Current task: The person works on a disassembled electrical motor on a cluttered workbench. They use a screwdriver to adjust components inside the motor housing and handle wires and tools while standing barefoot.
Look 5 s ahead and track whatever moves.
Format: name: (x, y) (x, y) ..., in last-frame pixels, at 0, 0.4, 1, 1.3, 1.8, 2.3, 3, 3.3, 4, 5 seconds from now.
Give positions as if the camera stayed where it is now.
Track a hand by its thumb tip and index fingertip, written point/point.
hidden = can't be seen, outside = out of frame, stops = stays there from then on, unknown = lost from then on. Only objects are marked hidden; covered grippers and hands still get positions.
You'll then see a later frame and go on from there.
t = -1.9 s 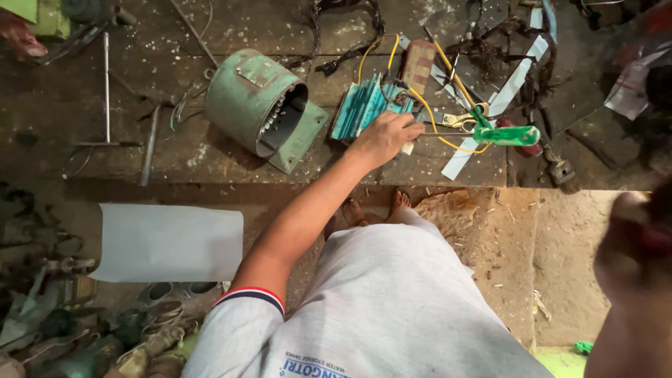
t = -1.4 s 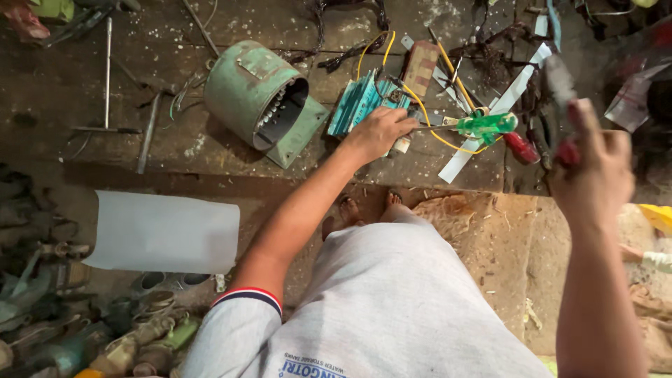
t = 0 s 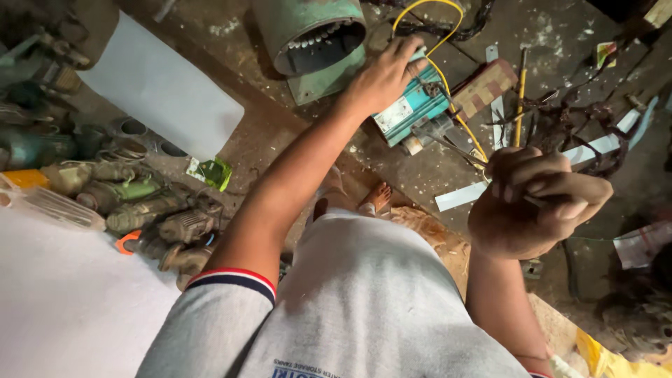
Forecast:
green-handled screwdriver with bare steel shaft: (478, 163) (467, 135) (470, 124) (475, 114) (495, 118) (517, 135) (486, 138) (481, 130) (530, 155) (492, 116)
left hand: (425, 61)/(419, 40) (413, 58)/(407, 42) (427, 65)/(419, 44) (426, 64)/(417, 44) (430, 61)/(420, 37) (430, 66)/(424, 35) (428, 67)/(424, 43) (429, 61)/(425, 36) (420, 70)/(431, 47) (444, 102)/(437, 110)
right hand: (580, 205)/(552, 189) (602, 172)/(555, 167) (631, 139)/(575, 149) (639, 127)/(560, 123) (664, 135)/(599, 128) (669, 172)/(625, 149) (640, 185)/(587, 183) (650, 163)/(583, 155) outside/(640, 209) (629, 140)/(579, 121)

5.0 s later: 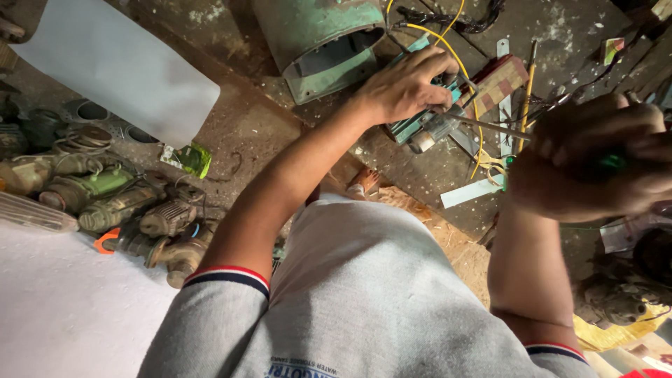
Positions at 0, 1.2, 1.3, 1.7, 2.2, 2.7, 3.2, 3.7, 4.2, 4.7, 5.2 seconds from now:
green-handled screwdriver with bare steel shaft: (520, 134) (512, 142) (510, 142) (504, 149) (532, 123) (522, 103) (455, 44) (449, 13) (432, 12) (422, 24) (432, 24)
left hand: (448, 96)/(439, 101) (443, 98)/(467, 86) (443, 100)/(473, 88) (450, 97)/(475, 91) (450, 86)/(468, 72) (438, 97)/(449, 75) (431, 104)/(436, 94) (434, 91)/(438, 78) (425, 89)/(428, 80) (424, 94)/(427, 85) (427, 97)/(428, 89)
right hand: (663, 174)/(610, 147) outside/(604, 193) outside/(611, 199) outside/(618, 187) outside/(609, 149) (593, 78)/(579, 60) (646, 150)/(648, 130) (535, 185)/(555, 180) (594, 232)/(638, 214) (615, 167)/outside (613, 218)/(667, 196)

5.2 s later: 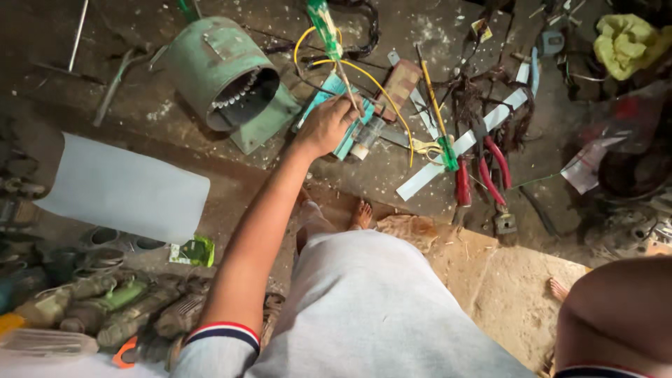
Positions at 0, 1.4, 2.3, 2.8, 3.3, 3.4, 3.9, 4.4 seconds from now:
green-handled screwdriver with bare steel shaft: (336, 58) (394, 101) (410, 106) (417, 127) (419, 118) (414, 116) (407, 114) (414, 115)
red-handled pliers: (489, 158) (526, 132) (479, 108) (475, 119) (574, 123) (586, 168) (476, 113) (496, 119)
left hand: (357, 113)/(357, 107) (363, 123)/(378, 110) (362, 119)/(381, 113) (361, 123)/(380, 121) stops
right hand: (513, 132)/(541, 96) (515, 154)/(528, 146) (520, 150)/(509, 107) (522, 164)/(500, 124) (540, 156)/(532, 98) (527, 155)/(516, 98) (531, 159)/(513, 121) (524, 159)/(529, 105)

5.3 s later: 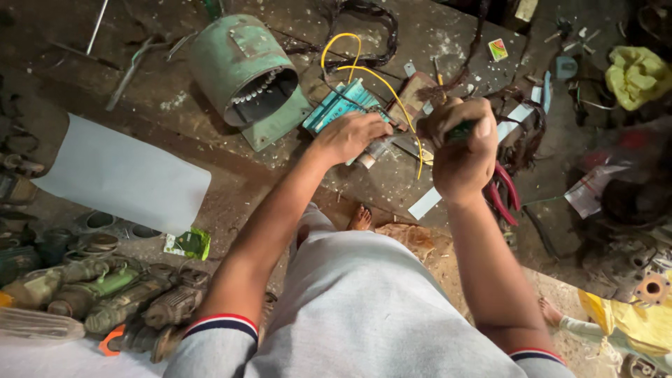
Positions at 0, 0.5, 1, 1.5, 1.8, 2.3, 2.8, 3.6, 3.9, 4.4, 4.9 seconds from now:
green-handled screwdriver with bare steel shaft: (428, 131) (435, 149) (410, 135) (417, 100) (388, 77) (365, 68) (432, 83) (427, 118) stops
red-handled pliers: (501, 187) (501, 187) (501, 187) (501, 187) (501, 187) (501, 187) (501, 187) (501, 187) (492, 170) (434, 188) (397, 199)
teal finned motor with yellow wires: (344, 116) (352, 127) (348, 120) (353, 125) (350, 127) (349, 123) (355, 127) (343, 119) (348, 122) stops
left hand: (378, 135)/(389, 130) (367, 95)/(361, 72) (347, 73)/(341, 77) (353, 79)/(346, 85) (354, 88)/(348, 93) (354, 88)/(350, 95) (357, 80)/(351, 83) (359, 102)/(360, 80) (374, 102)/(367, 81) (381, 108)/(376, 88) (385, 106)/(376, 87)
right hand: (487, 124)/(454, 126) (515, 173)/(484, 158) (477, 143)/(458, 127) (538, 135)/(499, 127) (532, 184)/(505, 166) (511, 154)/(488, 141) (545, 84)/(519, 77) (458, 187)/(467, 168) (482, 182)/(505, 174) (437, 200)/(432, 174) (391, 214)/(381, 185)

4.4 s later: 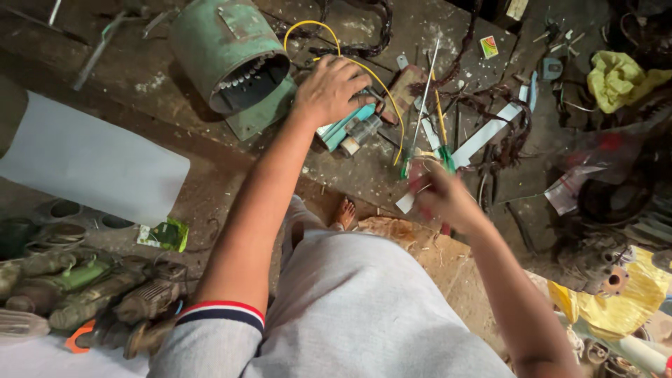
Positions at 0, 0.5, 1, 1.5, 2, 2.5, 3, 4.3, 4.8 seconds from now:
red-handled pliers: (422, 184) (385, 193) (364, 211) (367, 183) (357, 170) (374, 228) (443, 219) (481, 177) (481, 177)
teal finned motor with yellow wires: (341, 116) (342, 115) (343, 114) (346, 117) (349, 118) (349, 119) (331, 111) (323, 125) (330, 121)
metal cylinder shaft with cream sleeve: (360, 135) (360, 135) (360, 135) (360, 135) (360, 135) (360, 135) (410, 107) hidden hidden
left hand: (371, 102)/(366, 80) (375, 99)/(366, 79) (375, 96)/(369, 77) (379, 96)/(373, 78) (380, 97)/(374, 79) (388, 105)/(386, 82) (385, 108)/(379, 96) (350, 98)/(345, 92) (360, 159)/(332, 142)
right hand: (424, 195)/(419, 170) (378, 208)/(369, 179) (374, 217)/(367, 192) (358, 206)/(368, 186) (349, 188)/(360, 173) (374, 250)/(386, 226) (434, 239)/(453, 217) (383, 196)/(378, 177) (448, 183)/(450, 175)

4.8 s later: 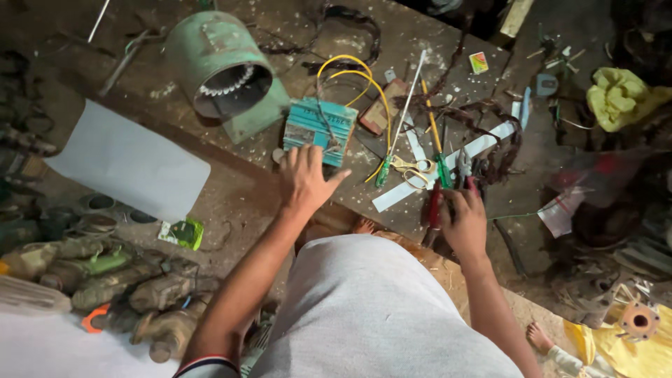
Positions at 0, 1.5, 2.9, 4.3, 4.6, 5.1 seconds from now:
green-handled screwdriver with bare steel shaft: (401, 121) (401, 121) (401, 121) (338, 191) (344, 187) (364, 182)
teal finned motor with yellow wires: (319, 130) (341, 141) (348, 140) stops
metal cylinder shaft with cream sleeve: hidden (374, 220) (341, 194) stops
left hand: (348, 168)/(321, 150) (356, 122)/(357, 110) (367, 117)/(365, 104) stops
right hand: (440, 199)/(442, 191) (380, 167)/(379, 174) (360, 168)/(358, 157) (417, 318)/(397, 267) (419, 292)/(396, 256) (439, 265)/(429, 220)

